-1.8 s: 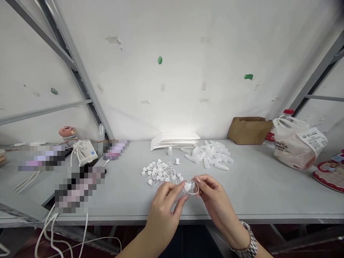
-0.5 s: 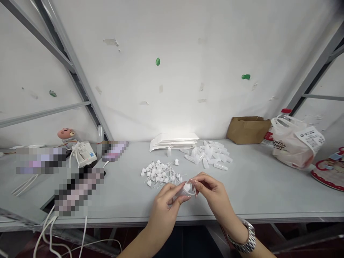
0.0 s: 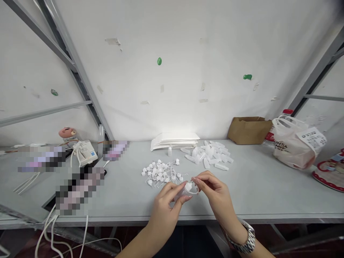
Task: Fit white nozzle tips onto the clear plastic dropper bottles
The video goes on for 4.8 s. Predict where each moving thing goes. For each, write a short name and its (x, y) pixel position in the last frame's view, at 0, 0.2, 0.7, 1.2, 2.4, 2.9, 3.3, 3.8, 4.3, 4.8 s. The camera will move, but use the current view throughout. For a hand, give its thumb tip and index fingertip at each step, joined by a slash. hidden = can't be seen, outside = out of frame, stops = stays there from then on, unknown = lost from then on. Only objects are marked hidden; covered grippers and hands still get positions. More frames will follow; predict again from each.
clear dropper bottle with white nozzle: (187, 188) (187, 189) (180, 148) (176, 150) stops
clear plastic dropper bottle: (221, 167) (221, 167) (221, 167) (221, 167) (222, 168) (202, 174) (205, 170) (198, 174) (189, 179) (190, 181)
left hand: (187, 195)/(189, 182) (188, 195)/(191, 184) (172, 185)/(173, 172) (164, 183)/(160, 165) (174, 190)/(178, 190) (174, 189)/(177, 190) (168, 183)/(176, 182) (171, 181)/(175, 184) (178, 183)/(182, 174) (173, 183)/(182, 173)
right hand: (194, 179)/(194, 182) (194, 179)/(194, 184) (180, 140)/(181, 145) (179, 142)/(180, 145) (215, 166)/(217, 167) (198, 175)/(196, 172) (199, 170)/(201, 168) (195, 174)/(196, 175) (190, 180)/(187, 177) (190, 184)/(188, 179)

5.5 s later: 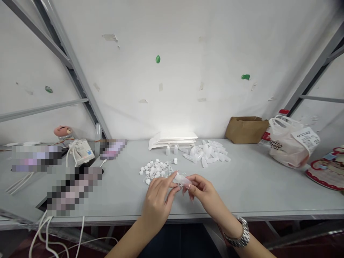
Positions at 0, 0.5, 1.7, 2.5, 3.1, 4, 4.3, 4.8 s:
clear plastic dropper bottle: (183, 181) (184, 188) (181, 199) (188, 183) (186, 193) (182, 199) (180, 195) (183, 202)
white nozzle tip with tether: (175, 177) (175, 182) (172, 193) (180, 177) (175, 187) (173, 196) (172, 190) (175, 203)
left hand: (175, 186)/(179, 172) (176, 182)/(178, 179) (175, 196)/(175, 192) (150, 167)/(175, 171) (177, 187)/(178, 185) (181, 202)/(182, 194) (178, 194)/(175, 188) (187, 217)/(184, 200)
right hand: (185, 183)/(183, 185) (181, 191)/(182, 189) (184, 191)/(178, 208) (192, 178)/(190, 194) (185, 199)/(183, 189) (183, 195)/(181, 205) (182, 193)/(179, 204) (185, 189)/(183, 206)

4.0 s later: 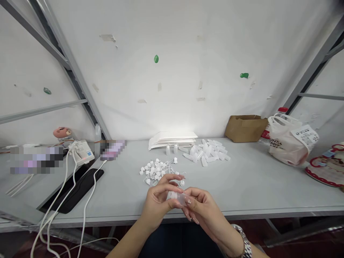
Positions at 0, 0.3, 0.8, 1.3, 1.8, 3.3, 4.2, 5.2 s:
white nozzle tip with tether: (173, 196) (172, 190) (175, 202) (174, 189) (175, 190) (173, 192) (172, 189) (173, 186)
left hand: (181, 201)/(182, 193) (178, 193)/(175, 187) (187, 216)/(184, 199) (176, 190)/(176, 186) (177, 188)/(179, 190) (176, 194)/(179, 190) (171, 191)/(175, 188) (172, 186)/(177, 188)
right hand: (183, 195)/(181, 204) (181, 192)/(179, 203) (185, 188)/(183, 205) (181, 193)/(175, 193) (185, 200)/(177, 191) (180, 202)/(174, 202) (180, 200)/(174, 200) (177, 200)/(174, 196)

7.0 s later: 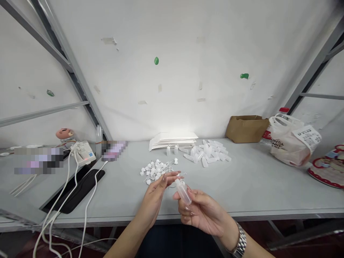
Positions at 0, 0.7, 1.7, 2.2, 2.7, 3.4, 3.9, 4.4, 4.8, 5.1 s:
clear plastic dropper bottle: (184, 193) (195, 178) (197, 173) (194, 173) (200, 174) (205, 178) (204, 178) (204, 177) (185, 179) (184, 180)
white nozzle tip with tether: (179, 183) (189, 171) (194, 163) (191, 165) (196, 162) (201, 165) (200, 165) (200, 165) (181, 174) (179, 175)
left hand: (166, 173)/(181, 179) (149, 163)/(170, 166) (152, 164)/(167, 164) (146, 168)/(146, 167) (158, 178)/(161, 175) (163, 178)/(169, 177) (160, 177)/(165, 178) (159, 172)/(162, 170) (160, 169)/(160, 168) (159, 168)/(159, 167)
right hand: (188, 188)/(176, 197) (195, 179)/(190, 179) (198, 170)/(191, 173) (197, 171)/(189, 172) (204, 171)/(192, 173) (208, 173)/(196, 178) (207, 174)/(196, 177) (207, 172)/(195, 176) (186, 178)/(181, 182) (184, 178)/(181, 185)

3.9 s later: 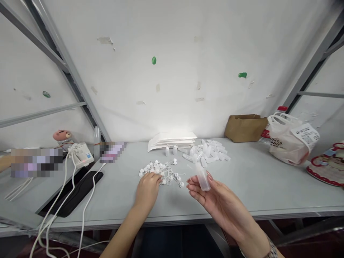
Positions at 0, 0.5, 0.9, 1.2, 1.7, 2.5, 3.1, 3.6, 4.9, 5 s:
clear plastic dropper bottle: (203, 179) (202, 178) (184, 180) (183, 181) (181, 184) (179, 186) (178, 188) (176, 193) (181, 192) (181, 192)
white nozzle tip with tether: (198, 166) (199, 166) (179, 175) (178, 176) (176, 179) (173, 182) (173, 184) (170, 190) (174, 183) (174, 183)
left hand: (159, 178)/(164, 179) (157, 173)/(161, 171) (159, 170)/(158, 169) (158, 169)/(158, 168) (156, 169)/(155, 168) (151, 169)/(150, 162) (155, 169)/(157, 166) (158, 168)/(158, 168) (172, 179)/(170, 173) (172, 180)/(170, 172)
right hand: (206, 175)/(194, 178) (206, 173)/(194, 177) (185, 179)/(180, 183) (183, 179)/(180, 186) (179, 184)/(177, 188) (178, 187)/(176, 191) (178, 188)/(175, 193) (175, 194)/(172, 199) (181, 188)/(177, 198) (183, 184)/(176, 199)

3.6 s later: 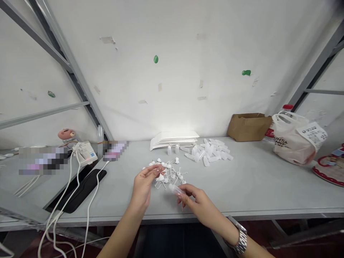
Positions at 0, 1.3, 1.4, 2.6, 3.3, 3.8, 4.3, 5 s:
clear plastic dropper bottle: (178, 191) (183, 190) (184, 190) (184, 187) (182, 192) (196, 175) (193, 189) (190, 191)
white nozzle tip with tether: (173, 188) (176, 182) (176, 181) (176, 182) (174, 185) (188, 169) (181, 186) (178, 188)
left hand: (161, 167)/(160, 166) (174, 178)/(173, 171) (175, 178)/(173, 171) (175, 180)/(173, 175) (173, 180)/(170, 171) (177, 186)/(176, 175) (172, 184)/(165, 170) (171, 184)/(162, 167)
right hand: (177, 192)/(175, 197) (184, 186)/(179, 196) (186, 183)/(179, 198) (186, 179)/(183, 201) (185, 186)/(183, 206) (196, 178)/(194, 181) (196, 196)/(193, 186) (193, 198)/(190, 188)

